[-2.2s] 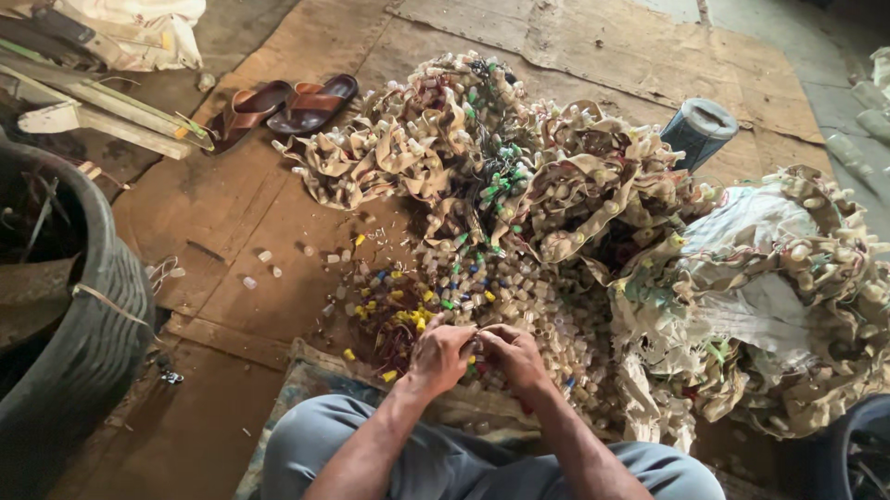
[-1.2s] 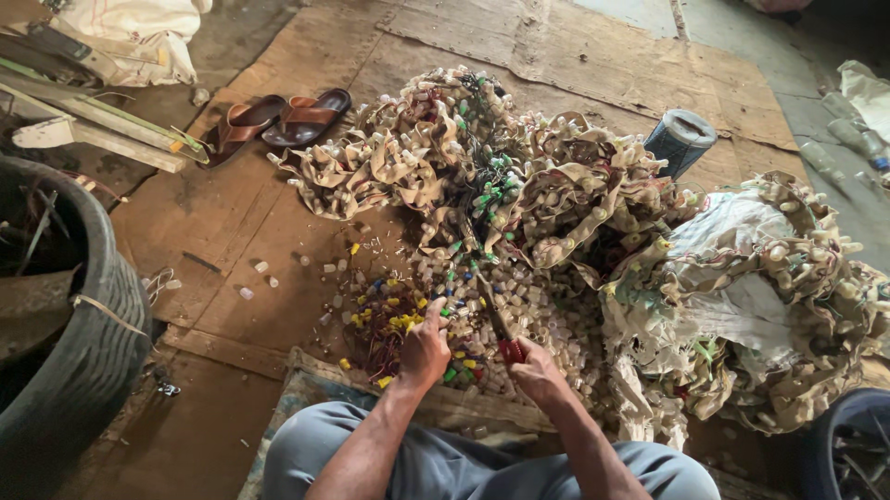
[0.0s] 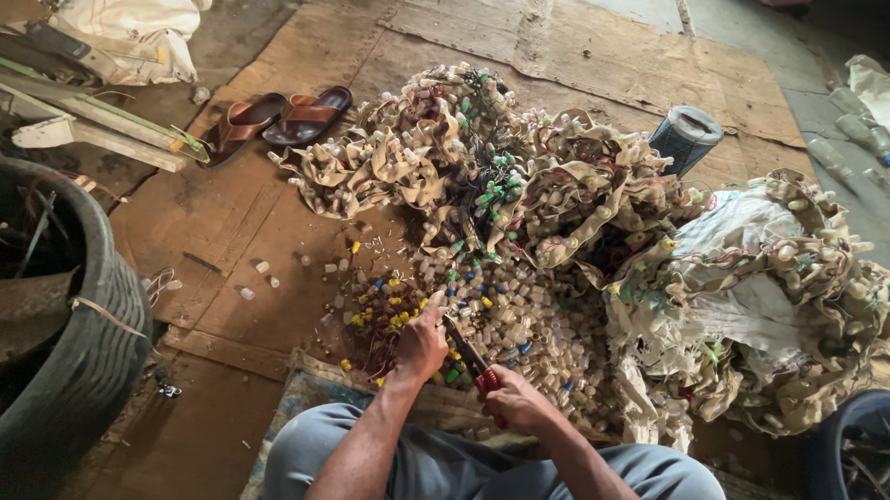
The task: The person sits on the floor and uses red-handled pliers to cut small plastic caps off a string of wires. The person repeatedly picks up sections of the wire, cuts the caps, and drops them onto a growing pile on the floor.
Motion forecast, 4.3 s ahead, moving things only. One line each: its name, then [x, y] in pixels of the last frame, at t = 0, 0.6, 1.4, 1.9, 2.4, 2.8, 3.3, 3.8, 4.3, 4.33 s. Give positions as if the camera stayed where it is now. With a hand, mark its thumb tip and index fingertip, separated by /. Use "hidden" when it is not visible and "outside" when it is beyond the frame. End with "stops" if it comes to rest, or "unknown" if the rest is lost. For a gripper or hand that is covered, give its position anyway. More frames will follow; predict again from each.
red-handled pliers: [477, 369] [507, 352] [507, 371] [518, 419] stops
left hand: [442, 328]/[438, 288] [441, 329]/[435, 292] [442, 383]/[440, 387] [458, 358]/[462, 348] [450, 362]/[460, 353] [451, 360]/[459, 353] [447, 361]/[455, 356] [441, 356]/[449, 344] [461, 348]/[459, 345] [460, 347]/[457, 345]
right hand: [487, 400]/[484, 387] [497, 349]/[493, 370] [498, 371]/[503, 377] [478, 346]/[468, 366] [474, 357]/[468, 348] [478, 349]/[472, 346] [487, 350]/[484, 337] [485, 348]/[478, 343] [488, 356]/[498, 336] [492, 362]/[503, 343]

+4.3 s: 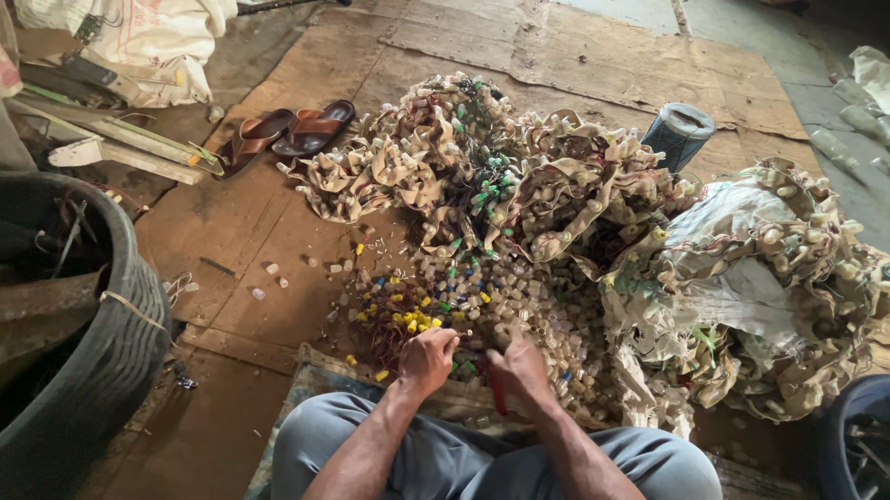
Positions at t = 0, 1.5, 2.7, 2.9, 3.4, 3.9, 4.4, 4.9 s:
red-handled pliers: [492, 378] [463, 348] [494, 363] [499, 371] [512, 378] stops
dark red wire string with yellow caps: [396, 322] [390, 324] [408, 330] [413, 327] [415, 325] [408, 322] stops
left hand: [455, 338]/[452, 336] [437, 318]/[437, 323] [406, 368]/[405, 368] [414, 356]/[410, 355] [431, 340]/[430, 336] [462, 344]/[464, 341] [452, 347]/[459, 343] [460, 340]/[457, 343]
right hand: [488, 354]/[499, 337] [469, 375]/[474, 374] [496, 362]/[502, 360] [496, 359]/[504, 349] [469, 338]/[466, 347] [479, 330]/[472, 333] [482, 335]/[474, 334] [487, 337]/[485, 326]

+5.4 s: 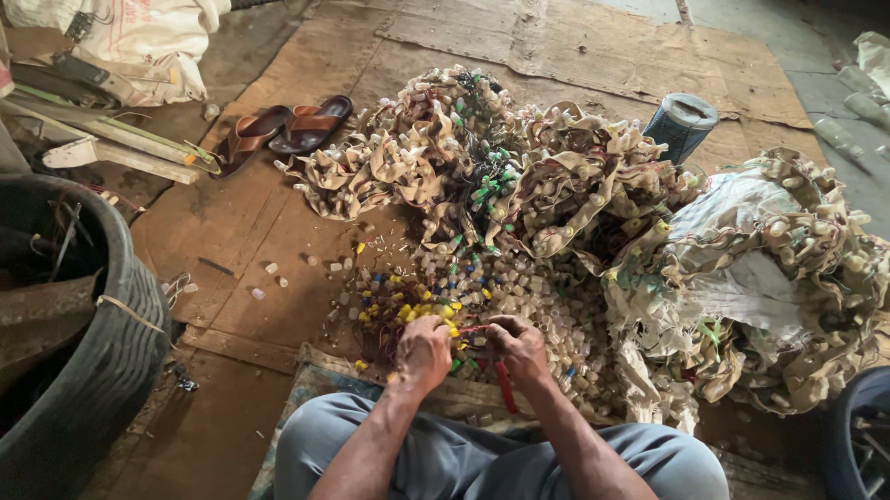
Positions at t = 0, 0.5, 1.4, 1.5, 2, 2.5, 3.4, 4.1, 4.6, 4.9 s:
red-handled pliers: [503, 378] [504, 370] [463, 365] [463, 364] [464, 361] [484, 347] [497, 355] [498, 377] stops
dark red wire string with yellow caps: [403, 321] [404, 323] [397, 327] [396, 326] [397, 325] [411, 329] [412, 330] [414, 342] [416, 338] [419, 351]
left hand: [449, 335]/[450, 330] [457, 330]/[457, 325] [428, 305]/[429, 304] [430, 306]/[431, 306] [432, 311]/[434, 311] [426, 307]/[429, 307] [427, 321]/[419, 301] [398, 313]/[401, 303] [349, 305]/[352, 294] [430, 321]/[426, 308]
right hand: [491, 328]/[484, 325] [505, 364]/[511, 352] [468, 400]/[465, 376] [466, 400]/[466, 375] [470, 393]/[470, 369] [470, 358]/[475, 373] [495, 371]/[495, 364] [444, 333]/[435, 305] [478, 301]/[487, 318] [489, 323]/[496, 345]

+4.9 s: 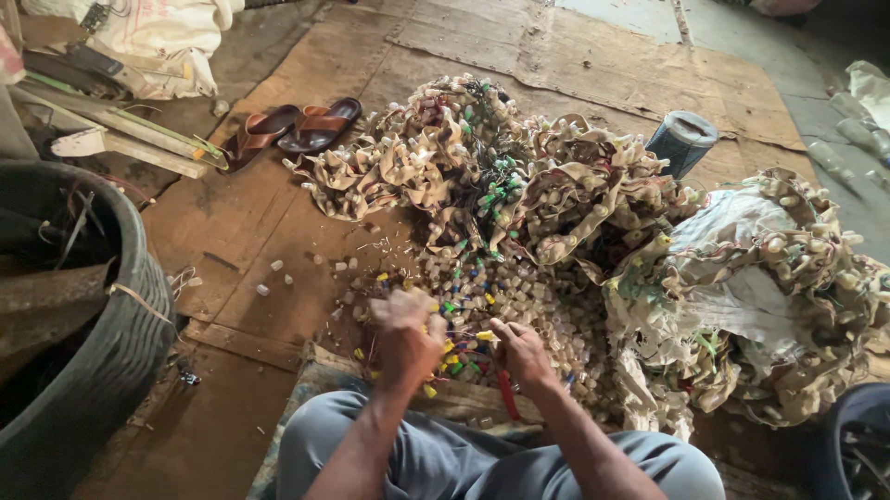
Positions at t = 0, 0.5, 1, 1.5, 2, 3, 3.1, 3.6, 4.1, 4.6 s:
red-handled pliers: [505, 382] [505, 382] [505, 382] [505, 382] [505, 382] [505, 384] [499, 378] [479, 356] [467, 361] [466, 361]
dark red wire string with yellow caps: [423, 350] [402, 333] [398, 330] [398, 330] [396, 331] [395, 328] [395, 327] [408, 340] stops
left hand: [435, 321]/[432, 308] [456, 345]/[465, 333] [463, 337]/[466, 332] [466, 336]/[463, 337] [466, 344]/[468, 328] [458, 323]/[458, 317] [458, 322]/[457, 317] [436, 311]/[432, 306] stops
right hand: [493, 324]/[498, 346] [485, 331]/[483, 327] [486, 329]/[479, 331] [502, 331]/[499, 313] [482, 333]/[478, 334] [513, 390]/[522, 382] [510, 388]/[518, 383] [493, 382]/[479, 357] [479, 396]/[472, 372] [479, 395]/[473, 372]

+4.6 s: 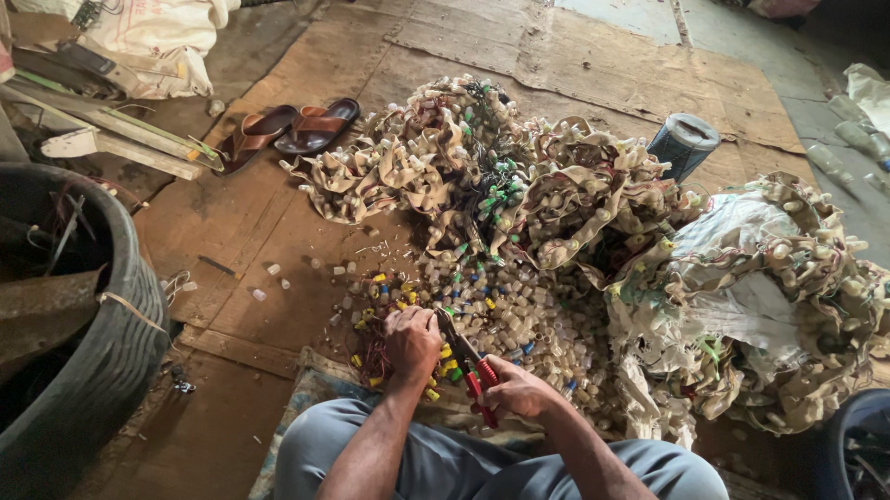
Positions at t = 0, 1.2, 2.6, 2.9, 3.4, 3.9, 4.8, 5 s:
red-handled pliers: [470, 367] [506, 343] hidden [509, 371] stops
dark red wire string with yellow caps: [407, 344] [416, 345] [432, 346] [432, 349] [415, 345] stops
left hand: [435, 316]/[431, 312] [395, 291]/[399, 291] [322, 296]/[326, 300] [351, 300]/[324, 291] [470, 345]/[469, 336] stops
right hand: [482, 400]/[476, 377] [499, 355]/[506, 359] [495, 348]/[498, 338] [501, 325]/[499, 333] [485, 339]/[482, 331] [486, 332]/[483, 339] [490, 333]/[484, 327] [481, 342]/[476, 335]

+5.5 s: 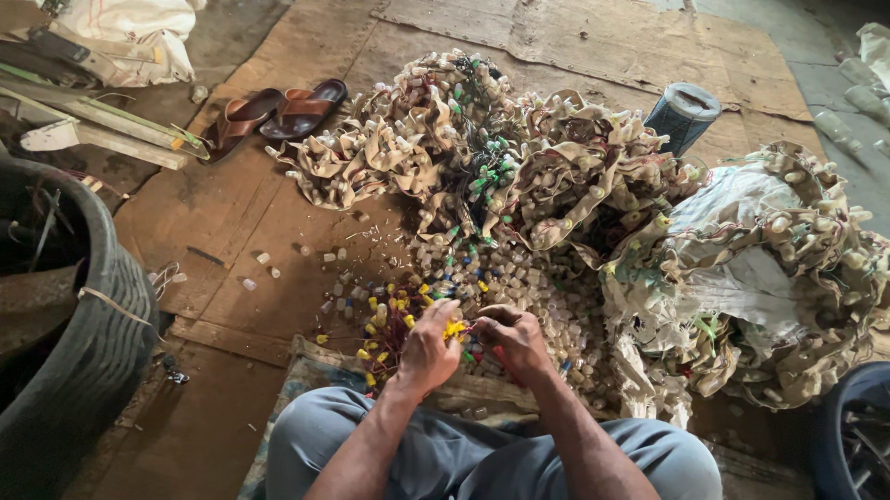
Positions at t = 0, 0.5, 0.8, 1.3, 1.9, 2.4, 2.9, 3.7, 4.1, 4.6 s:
red-handled pliers: [501, 357] [499, 347] [503, 348] [508, 310] [524, 292] [459, 347] [458, 345] [466, 342] [460, 347] [458, 349]
dark red wire string with yellow caps: [400, 332] [400, 332] [401, 331] [410, 338] [415, 340] [413, 347] stops
left hand: [455, 333]/[456, 310] [462, 325]/[460, 319] [457, 320]/[456, 316] [431, 303]/[429, 298] [415, 293]/[415, 291] [415, 292]/[413, 288] [417, 296]/[416, 290] [410, 317]/[421, 302] [417, 297]/[416, 291] [412, 311]/[416, 305]
right hand: [481, 320]/[475, 315] [506, 340]/[509, 328] [511, 342]/[519, 329] [502, 336]/[500, 327] [520, 334]/[521, 322] [465, 378]/[467, 367] [468, 378]/[466, 364] [473, 371]/[481, 355] [454, 362]/[463, 372] [463, 372]/[465, 370]

